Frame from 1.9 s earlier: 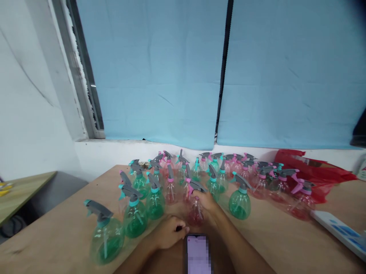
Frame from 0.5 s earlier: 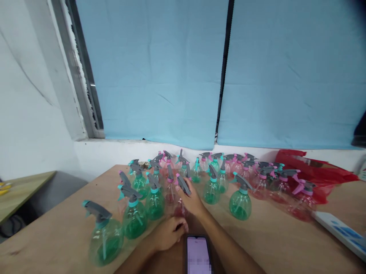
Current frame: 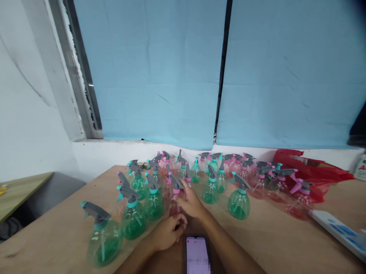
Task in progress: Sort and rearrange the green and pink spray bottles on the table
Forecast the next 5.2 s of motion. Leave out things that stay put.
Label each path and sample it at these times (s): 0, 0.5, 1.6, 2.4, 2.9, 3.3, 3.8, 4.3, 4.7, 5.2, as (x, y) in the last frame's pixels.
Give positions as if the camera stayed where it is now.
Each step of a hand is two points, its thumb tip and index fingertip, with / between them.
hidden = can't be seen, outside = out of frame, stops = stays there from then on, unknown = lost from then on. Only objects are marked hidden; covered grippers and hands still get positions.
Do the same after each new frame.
green spray bottle: (210, 188) (209, 188) (203, 205) (200, 207) (197, 209) (197, 208) (202, 200) (205, 193) (206, 189) (205, 186)
right hand: (177, 196)/(174, 180) (207, 174)/(214, 164) (199, 190)/(196, 189) (197, 193)/(194, 192) (195, 196)/(191, 196) (193, 194)/(189, 193) unknown

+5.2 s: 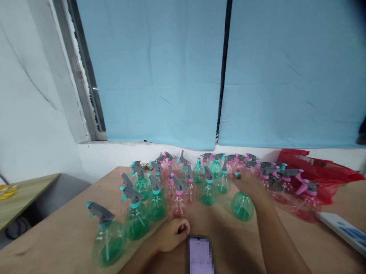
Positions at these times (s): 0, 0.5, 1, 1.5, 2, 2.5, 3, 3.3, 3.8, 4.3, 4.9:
green spray bottle: (243, 201) (213, 201) (199, 203) (198, 204) (200, 208) (199, 209) (200, 208) (200, 208) (199, 208) (200, 208) (214, 204)
right hand: (234, 176)/(235, 172) (211, 185)/(209, 186) (194, 184)/(191, 181) (195, 187)/(194, 184) (195, 196)/(190, 190) (198, 196)/(191, 193) (197, 195)/(191, 191) (197, 196)/(190, 192) (197, 196)/(190, 191) (195, 195)/(190, 191) (205, 181)/(204, 182)

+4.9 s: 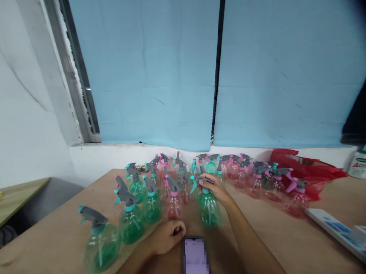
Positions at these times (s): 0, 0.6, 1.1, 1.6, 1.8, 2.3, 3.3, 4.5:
pink spray bottle: (174, 202) (174, 202) (174, 202) (174, 202) (174, 202) (173, 204) (194, 210) (194, 211)
green spray bottle: (208, 205) (224, 197) (222, 194) stops
right hand: (199, 182)/(199, 184) (220, 173)/(221, 178) (220, 177)/(220, 175) (209, 172)/(207, 172) (180, 189)/(178, 181) (170, 197)/(170, 191) (189, 195)/(183, 191) (191, 197)/(187, 191)

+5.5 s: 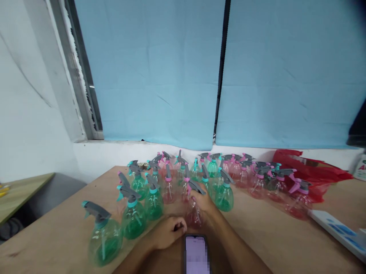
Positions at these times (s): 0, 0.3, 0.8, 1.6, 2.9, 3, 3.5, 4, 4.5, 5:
pink spray bottle: (195, 208) (197, 206) (242, 196) (243, 204) stops
green spray bottle: (105, 237) (105, 237) (105, 237) (105, 237) (105, 237) (105, 237) (103, 239) (160, 204) (194, 204) (196, 208)
right hand: (191, 193)/(188, 191) (193, 186)/(190, 182) (238, 171)/(238, 172) (242, 182)/(243, 186) (111, 219)/(119, 199) (107, 221)/(117, 212) (97, 224)/(106, 220) (171, 166)/(175, 173) (186, 184)/(185, 180) (193, 194)/(190, 193)

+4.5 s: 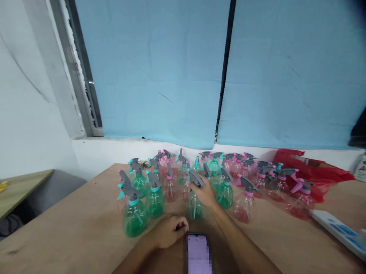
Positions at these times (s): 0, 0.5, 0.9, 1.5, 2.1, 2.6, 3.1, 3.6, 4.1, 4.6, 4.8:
green spray bottle: (196, 202) (197, 207) (198, 208) (197, 207) (197, 206) (199, 204) (231, 209) stops
pink spray bottle: (187, 186) (187, 186) (187, 186) (187, 186) (187, 186) (187, 186) (187, 186) (187, 186) (187, 186) (189, 187) (193, 194)
right hand: (188, 183)/(187, 179) (195, 193)/(192, 191) (195, 195)/(191, 193) (194, 194)/(189, 192) (193, 192)/(187, 189) (195, 181)/(191, 181) (214, 183)/(217, 188) (228, 186)/(225, 187) (188, 185)/(183, 174) (188, 184)/(185, 177) (191, 183)/(191, 184)

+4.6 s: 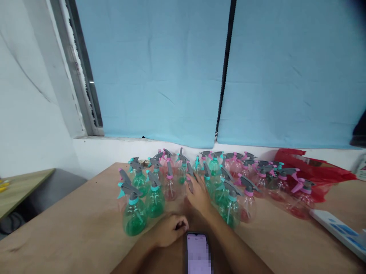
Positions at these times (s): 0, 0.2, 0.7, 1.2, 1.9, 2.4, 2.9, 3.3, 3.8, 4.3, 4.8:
pink spray bottle: (189, 186) (193, 193) (194, 199) (197, 204) (197, 204) (197, 204) (197, 204) (197, 203) (192, 195) (190, 188) (190, 183)
right hand: (188, 183)/(185, 176) (191, 182)/(191, 183) (192, 183)/(195, 177) (195, 190)/(191, 189) (194, 191)/(188, 187) (194, 190)/(189, 187) (194, 190)/(186, 184) (193, 187)/(190, 185) (191, 190)/(193, 181) (189, 191)/(194, 180) (193, 190)/(191, 183)

